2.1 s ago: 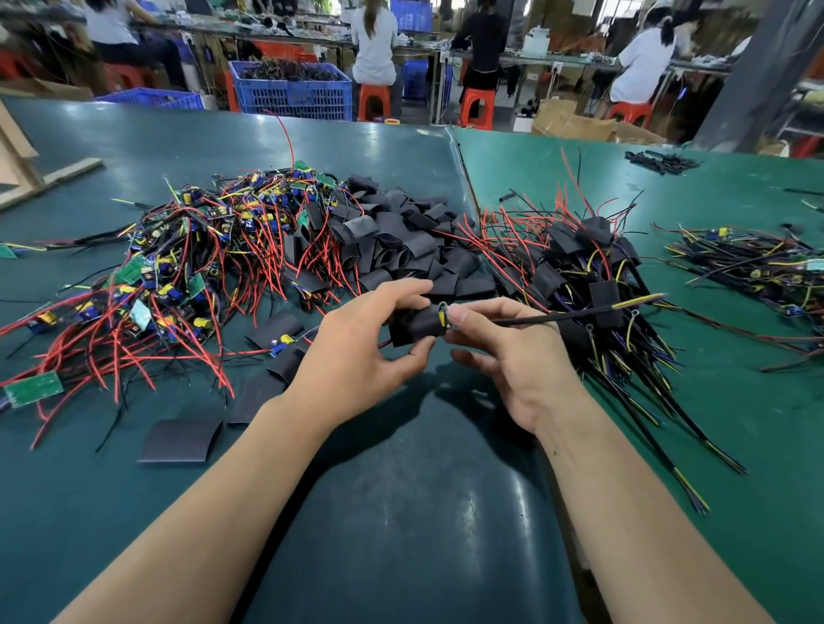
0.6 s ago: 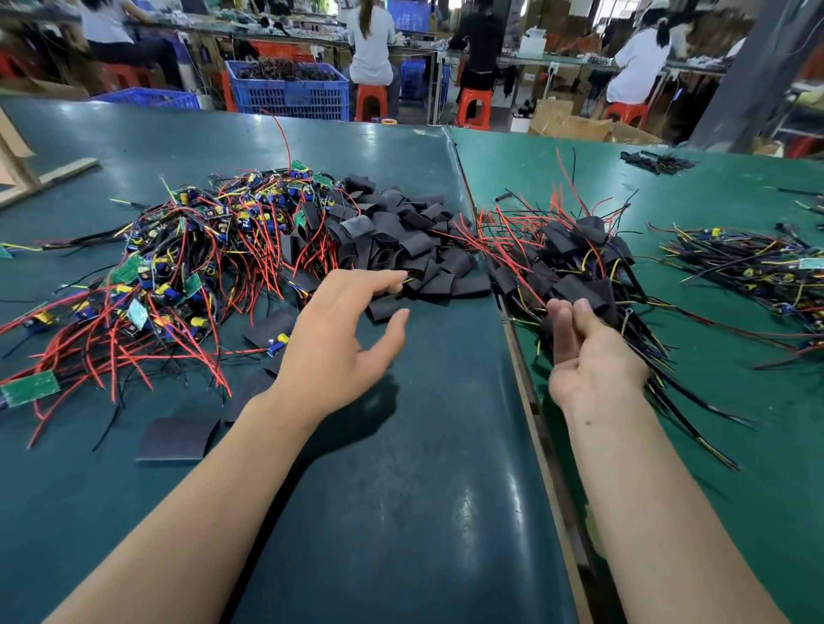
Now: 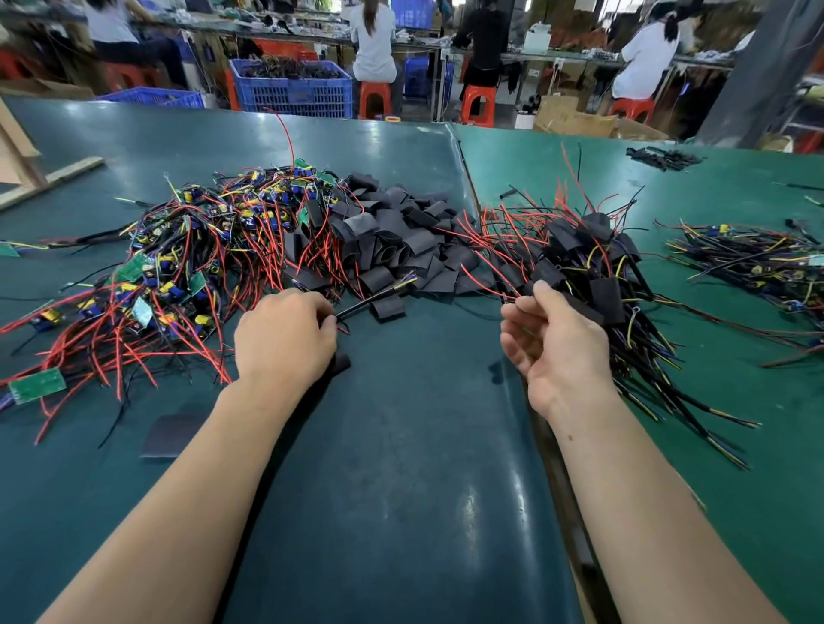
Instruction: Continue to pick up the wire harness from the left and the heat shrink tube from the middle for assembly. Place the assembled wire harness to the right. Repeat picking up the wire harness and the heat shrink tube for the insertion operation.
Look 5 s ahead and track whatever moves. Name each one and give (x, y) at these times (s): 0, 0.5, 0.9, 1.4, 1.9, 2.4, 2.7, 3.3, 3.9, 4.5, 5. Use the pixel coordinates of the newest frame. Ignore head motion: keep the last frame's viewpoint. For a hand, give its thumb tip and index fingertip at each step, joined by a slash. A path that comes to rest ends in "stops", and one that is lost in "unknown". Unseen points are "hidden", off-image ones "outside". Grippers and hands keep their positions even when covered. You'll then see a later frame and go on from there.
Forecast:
wire harness with small circuit board: (309, 328) (351, 287) (499, 291) (521, 292) (517, 297) (525, 299) (531, 298) (531, 301) (516, 302) (456, 314) (445, 316)
black heat shrink tube: hidden hidden hidden (322, 346) (356, 336) (371, 299) (369, 287) (372, 289) (384, 306) (415, 325) (412, 323)
left hand: (330, 311)/(330, 308) (369, 266)/(386, 261) (396, 305)/(381, 309) (346, 357)/(341, 326) (380, 362)/(362, 313) (367, 315)/(366, 286) (368, 304)/(361, 266) (375, 307)/(366, 268) (382, 324)/(383, 284) (409, 343)/(415, 301) (404, 337)/(409, 298)
right hand: (535, 282)/(520, 301) (414, 341)/(414, 315) (501, 267)/(501, 276) (529, 261)/(522, 278) (520, 264)/(520, 285) (525, 269)/(528, 277) (531, 268)/(534, 276) (532, 272)/(534, 274) (513, 272)/(514, 278) (468, 302)/(469, 297) (460, 311)/(460, 302)

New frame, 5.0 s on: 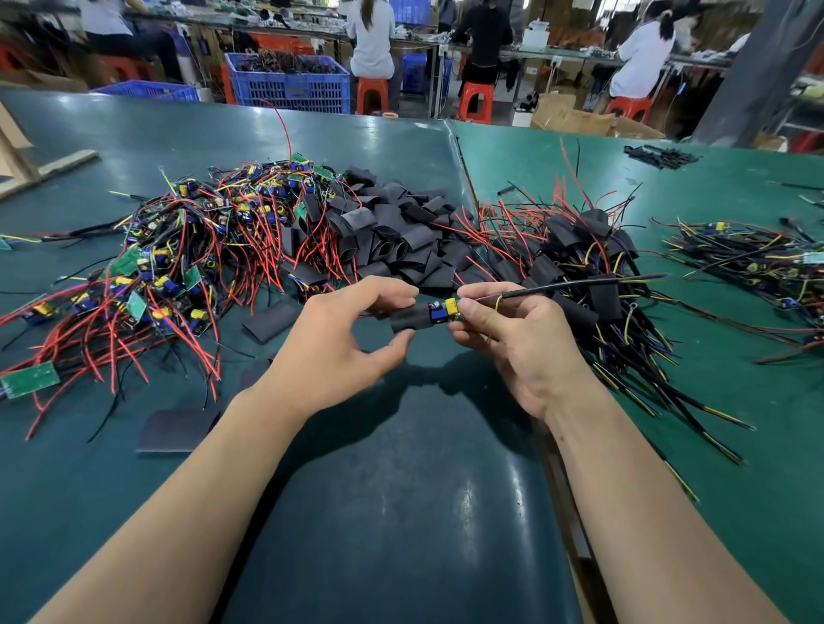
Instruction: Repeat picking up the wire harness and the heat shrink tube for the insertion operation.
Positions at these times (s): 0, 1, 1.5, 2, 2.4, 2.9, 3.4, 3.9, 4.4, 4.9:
wire harness with small circuit board: (444, 310) (436, 316) (430, 313) (432, 314) (436, 313) (440, 315) (433, 291) (430, 294) (409, 299) (539, 260)
black heat shrink tube: (411, 318) (419, 320) (420, 314) (424, 315) (430, 314) (434, 316) (426, 291) (426, 291) (405, 297) (538, 258)
left hand: (403, 332)/(408, 293) (415, 334)/(425, 299) (422, 326)/(418, 289) (424, 328)/(422, 296) (436, 324)/(431, 297) (449, 328)/(443, 296) (419, 299)/(391, 269) (444, 315)/(421, 275) (413, 311)/(411, 296) (430, 316)/(420, 267)
right hand: (459, 306)/(459, 297) (448, 316)/(453, 310) (441, 316)/(446, 310) (442, 312)/(445, 314) (452, 303)/(449, 303) (457, 302)/(437, 291) (450, 299)/(457, 288) (447, 304)/(461, 305) (419, 318)/(430, 316) (541, 258)/(538, 272)

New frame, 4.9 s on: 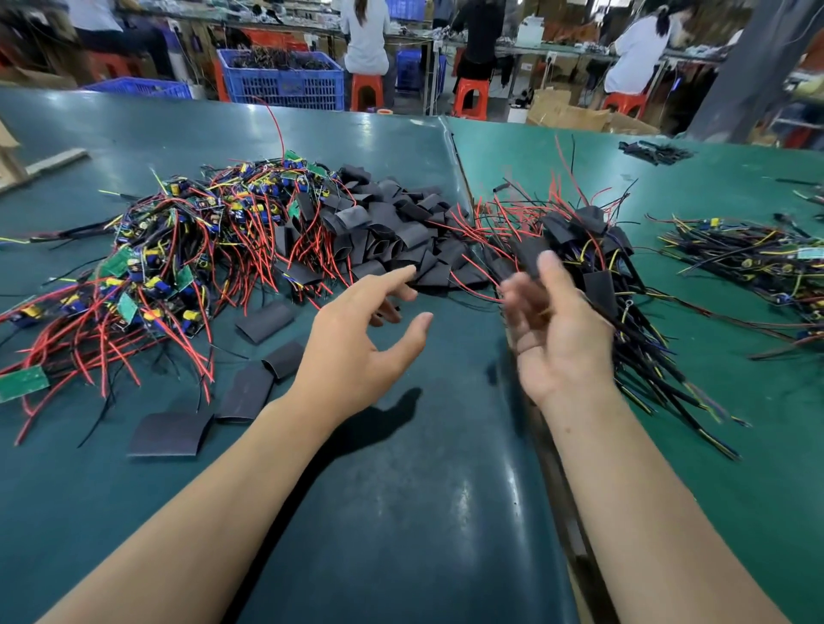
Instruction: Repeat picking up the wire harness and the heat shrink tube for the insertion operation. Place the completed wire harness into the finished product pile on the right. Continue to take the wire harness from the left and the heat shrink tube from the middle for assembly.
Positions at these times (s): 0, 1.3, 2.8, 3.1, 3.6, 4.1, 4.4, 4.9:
wire harness with small circuit board: hidden hidden hidden hidden (339, 307) (469, 269) (485, 268) (489, 284)
black heat shrink tube: hidden (380, 302) (380, 302) (380, 302) (380, 305) (380, 307) (381, 309) (388, 331)
left hand: (425, 315)/(415, 265) (302, 302)/(298, 274) (237, 306)/(228, 307) (260, 298)/(245, 309) (389, 279)/(386, 269) (403, 290)/(384, 309) (391, 321)/(391, 284) (395, 338)/(396, 309)
right hand: (536, 255)/(534, 269) (480, 303)/(472, 308) (475, 303)/(466, 310) (475, 303)/(466, 310) (426, 318)/(424, 303) (481, 268)/(477, 270) (503, 264)/(500, 252) (485, 267)/(497, 266)

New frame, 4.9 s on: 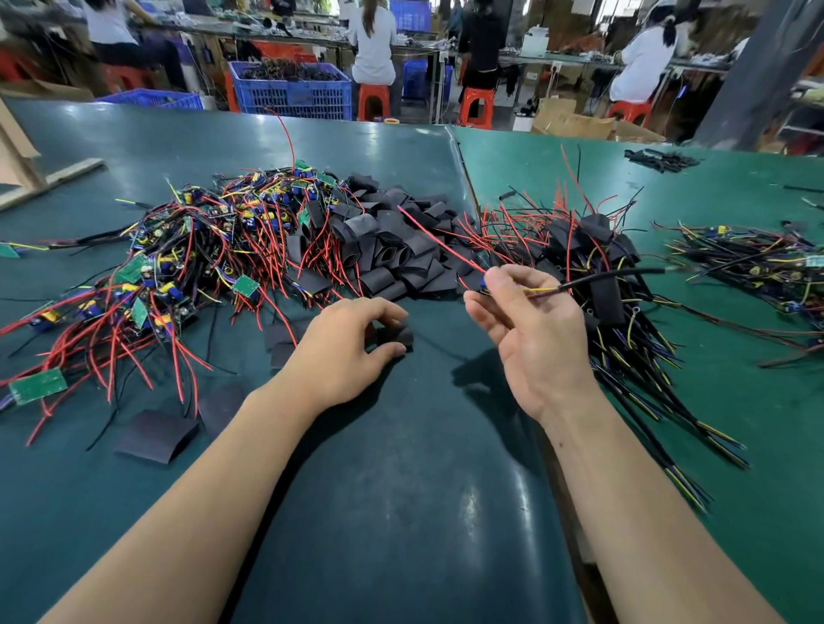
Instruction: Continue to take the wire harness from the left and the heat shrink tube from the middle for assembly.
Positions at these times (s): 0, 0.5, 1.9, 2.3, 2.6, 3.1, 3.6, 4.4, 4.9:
wire harness with small circuit board: (496, 291) (534, 282) (479, 299) (447, 309) (445, 307) (460, 313) (454, 309) stops
black heat shrink tube: (395, 337) (386, 293) (406, 312) (415, 316) (417, 308) (432, 315) stops
left hand: (403, 344)/(403, 315) (387, 309)/(387, 266) (410, 330)/(408, 276) (422, 334)/(425, 279) (416, 322)/(415, 286) (433, 321)/(435, 302) (427, 327)/(421, 286) (431, 319)/(429, 285) (429, 323)/(432, 291)
right hand: (492, 274)/(503, 273) (515, 289)/(520, 271) (457, 312)/(472, 289) (461, 301)/(460, 293) (458, 305)/(462, 298) (474, 307)/(470, 308) (467, 300)/(467, 299) (462, 291)/(459, 294) (462, 309)/(462, 304)

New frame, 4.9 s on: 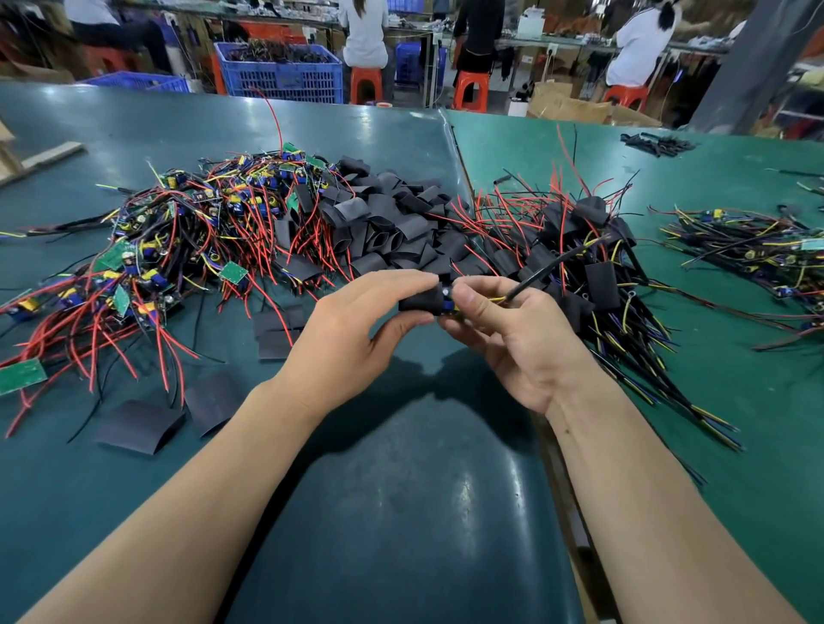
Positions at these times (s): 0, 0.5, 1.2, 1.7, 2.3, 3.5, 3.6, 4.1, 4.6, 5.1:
wire harness with small circuit board: (443, 299) (424, 307) (413, 314) (428, 298) (426, 296) (437, 288) (439, 286) (442, 292) (448, 306) (449, 297)
black heat shrink tube: (421, 299) (406, 308) (399, 311) (408, 297) (403, 304) (426, 297) (426, 295) (432, 298) (440, 316) (437, 304)
left hand: (422, 308)/(424, 275) (411, 315)/(427, 282) (416, 332)/(426, 275) (409, 314)/(413, 269) (434, 327)/(407, 284) (418, 315)/(413, 281) (421, 313)/(417, 275) (431, 310)/(427, 274) (445, 341)/(437, 288) (435, 323)/(423, 291)
right hand: (455, 293)/(455, 288) (436, 317)/(439, 294) (417, 324)/(421, 306) (437, 295)/(445, 291) (447, 289)/(449, 291) (464, 278)/(452, 272) (464, 278)/(452, 273) (460, 278)/(450, 283) (459, 275)/(438, 291) (467, 274)/(465, 288)

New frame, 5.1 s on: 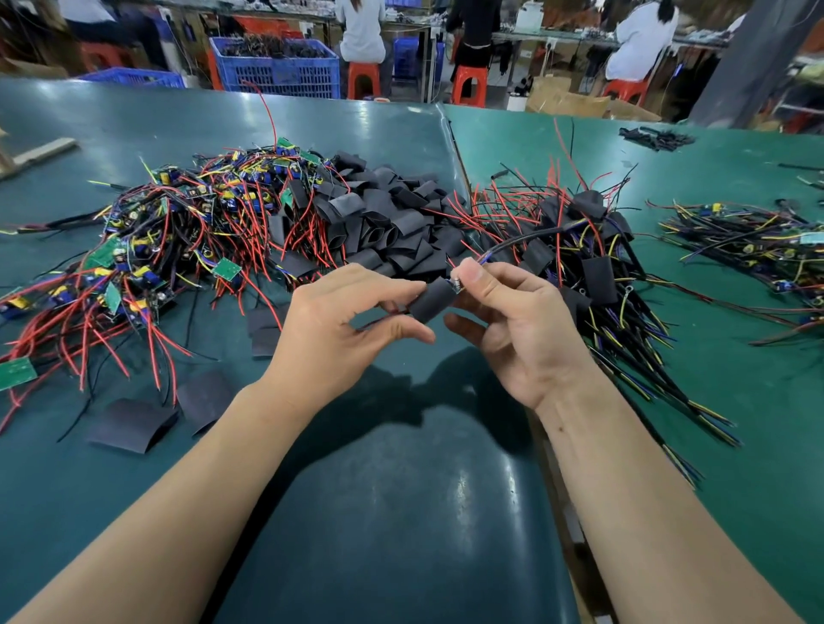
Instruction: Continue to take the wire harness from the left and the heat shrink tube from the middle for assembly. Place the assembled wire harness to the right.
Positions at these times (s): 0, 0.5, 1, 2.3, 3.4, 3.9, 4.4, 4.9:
wire harness with small circuit board: (443, 292) (436, 286) (436, 286) (422, 287) (424, 302) (582, 236) (604, 276) (604, 276)
black heat shrink tube: (431, 300) (422, 294) (417, 292) (405, 288) (414, 302) (581, 231) (604, 275) (604, 275)
left hand: (429, 319)/(418, 287) (430, 316)/(426, 266) (424, 313)/(413, 260) (414, 312)/(379, 293) (413, 317)/(401, 296) (410, 292)/(385, 259) (387, 281)/(376, 276) (293, 292)/(272, 258)
right hand: (461, 269)/(459, 283) (445, 272)/(455, 275) (449, 277)/(444, 278) (437, 284)/(446, 284) (446, 290)/(432, 279) (560, 252)/(566, 254) (568, 257)/(532, 279) (502, 253)/(467, 310)

